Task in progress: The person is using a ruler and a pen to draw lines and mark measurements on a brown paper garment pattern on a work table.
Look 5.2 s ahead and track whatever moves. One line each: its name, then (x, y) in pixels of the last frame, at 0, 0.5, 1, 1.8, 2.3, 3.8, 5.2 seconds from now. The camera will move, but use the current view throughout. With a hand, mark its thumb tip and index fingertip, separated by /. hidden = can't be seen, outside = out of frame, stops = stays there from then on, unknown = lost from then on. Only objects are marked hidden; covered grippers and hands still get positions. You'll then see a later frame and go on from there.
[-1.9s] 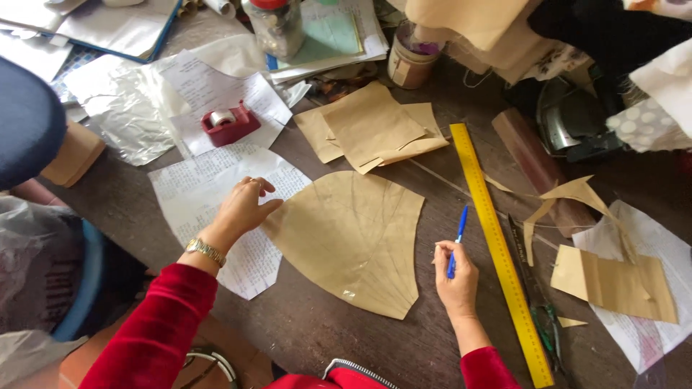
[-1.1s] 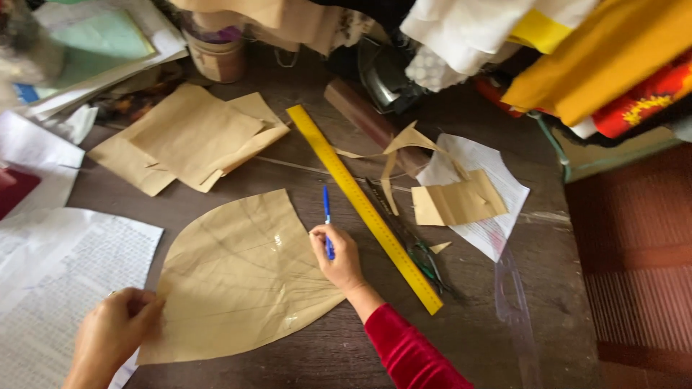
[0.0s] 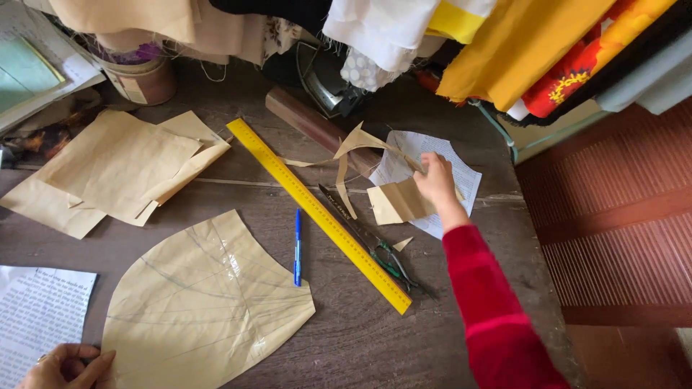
thin brown paper offcut strips: (361, 143) (361, 141) (327, 152) (218, 232) (161, 319) (234, 306) (174, 343)
folded rectangular brown paper piece: (405, 201) (405, 201) (405, 201) (405, 201) (405, 201) (420, 192) (372, 122)
left hand: (112, 355)/(98, 362) (114, 355)/(101, 361) (118, 356)/(105, 366) (206, 285)/(162, 259) (124, 298)/(145, 318) (231, 270)/(234, 279) (148, 301)/(152, 324)
right hand: (418, 173)/(422, 157) (411, 144)/(412, 151) (313, 163)/(336, 164) (223, 235)/(241, 226) (296, 189)/(301, 189) (408, 222)/(413, 192) (356, 165)/(354, 161)

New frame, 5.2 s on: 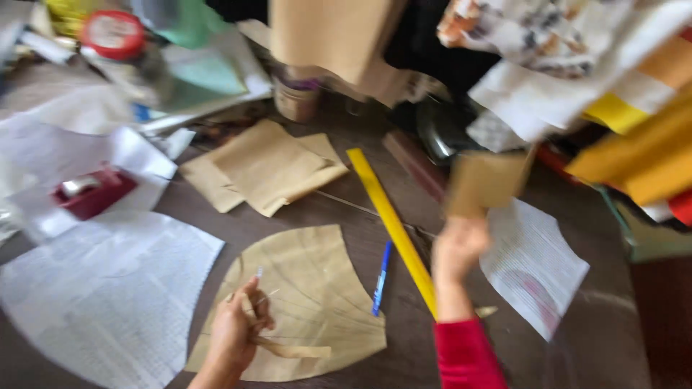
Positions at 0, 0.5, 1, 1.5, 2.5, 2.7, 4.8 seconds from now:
thin brown paper offcut strips: (259, 324) (239, 332) (270, 348) (284, 347) (171, 324) (124, 342) (35, 288)
folded rectangular brown paper piece: (487, 182) (292, 148) stops
small triangular brown paper scrap: (486, 312) (486, 312) (488, 317) (462, 288) hidden hidden hidden
thin brown stick: hidden hidden hidden hidden (356, 179) (358, 198) outside
left hand: (257, 280)/(255, 301) (222, 275)/(237, 313) (262, 277)/(246, 313) (289, 282)/(275, 308) (147, 285)/(164, 304) (93, 304)/(126, 290) (21, 293)/(57, 284)
right hand: (464, 218)/(462, 214) (281, 198)/(273, 172) (492, 319)/(493, 306) (469, 293)/(469, 290) (351, 176)/(358, 172) (375, 206)/(383, 208) outside

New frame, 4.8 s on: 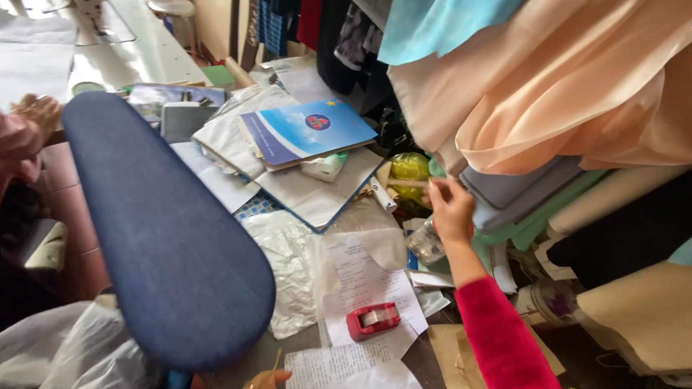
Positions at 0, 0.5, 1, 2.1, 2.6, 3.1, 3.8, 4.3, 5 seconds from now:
thin brown paper offcut strips: (276, 367) (275, 360) (275, 352) outside outside outside outside outside outside
thin brown stick: (409, 184) (393, 138) (395, 146) (395, 146) (395, 146) hidden hidden hidden hidden
right hand: (431, 185)/(430, 182) (401, 129)/(399, 131) (320, 286)/(314, 267) outside unknown

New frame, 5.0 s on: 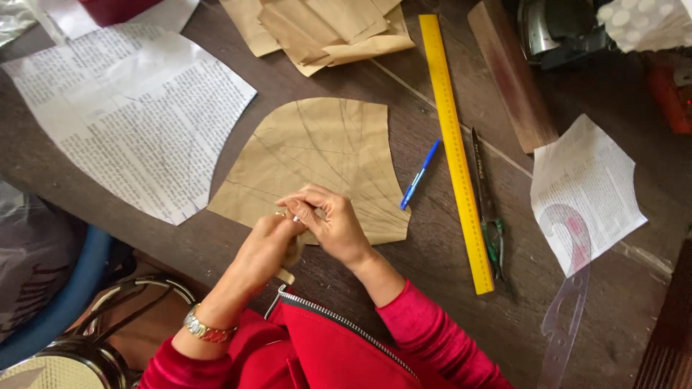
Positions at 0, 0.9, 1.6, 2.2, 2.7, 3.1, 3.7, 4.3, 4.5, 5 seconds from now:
green-handled tailor's scissors: (489, 214) (489, 214) (489, 214) (489, 214) (489, 214) (489, 214) (489, 214) (489, 214) (489, 214) (489, 191)
thin brown paper offcut strips: (292, 243) (255, 217) (207, 236) (220, 219) (264, 223) (270, 207) (276, 227) hidden hidden hidden
left hand: (307, 223)/(300, 245) (248, 193)/(252, 189) (170, 183)/(178, 230) (198, 183)/(220, 200) (231, 165)/(247, 169) (265, 178)/(274, 213) (225, 164)/(239, 205) (236, 181)/(249, 183) (228, 191)/(222, 185) (237, 201)/(221, 193)
right hand: (284, 202)/(275, 202) (257, 236)/(244, 234) (424, 195)/(415, 195) (392, 168)/(392, 164) (267, 227)/(267, 236) (270, 209)/(276, 217) (266, 236)/(267, 226) (375, 187)/(371, 186) (459, 179)/(466, 171) (482, 199)/(492, 184)

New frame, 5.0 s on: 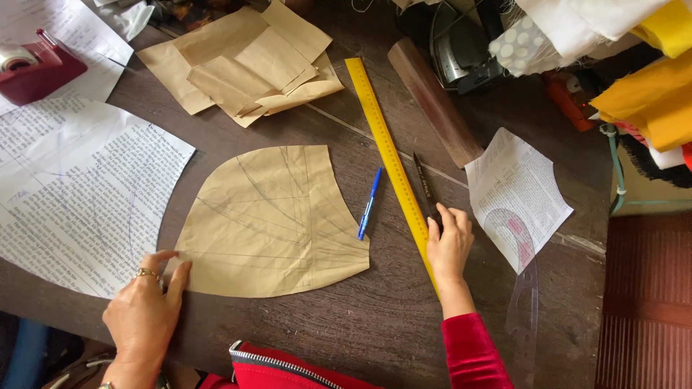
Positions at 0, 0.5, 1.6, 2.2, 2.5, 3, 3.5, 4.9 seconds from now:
brown paper sleeve pattern with drawn lines: (276, 224) (271, 241) (260, 248) (271, 245) stops
blue ballpoint pen: (370, 203) (370, 203) (360, 137) (372, 138) stops
long yellow ruler: (398, 180) (421, 176) (414, 181) stops
green-handled tailor's scissors: (435, 214) (467, 206) (469, 221) stops
left hand: (186, 266)/(168, 260) (195, 303)/(174, 297) (197, 268)/(194, 265) (200, 266)/(195, 264) (199, 267)/(195, 265) (200, 268)/(197, 265) (199, 268)/(195, 266) (197, 263)/(197, 260)
right hand: (431, 221)/(437, 206) (464, 206)/(470, 191) (372, 153)/(366, 148) (379, 245)/(365, 249) stops

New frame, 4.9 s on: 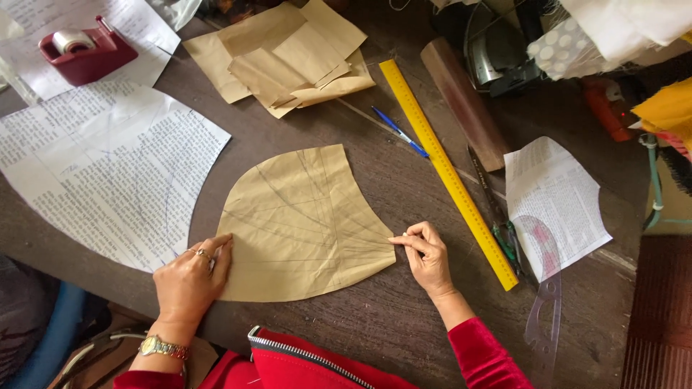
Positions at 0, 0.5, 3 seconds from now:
left hand: (226, 242)/(226, 239) (220, 240)/(223, 235) (241, 266)/(248, 255)
right hand: (405, 238)/(390, 239) (475, 220)/(466, 215) (411, 200)/(403, 196)

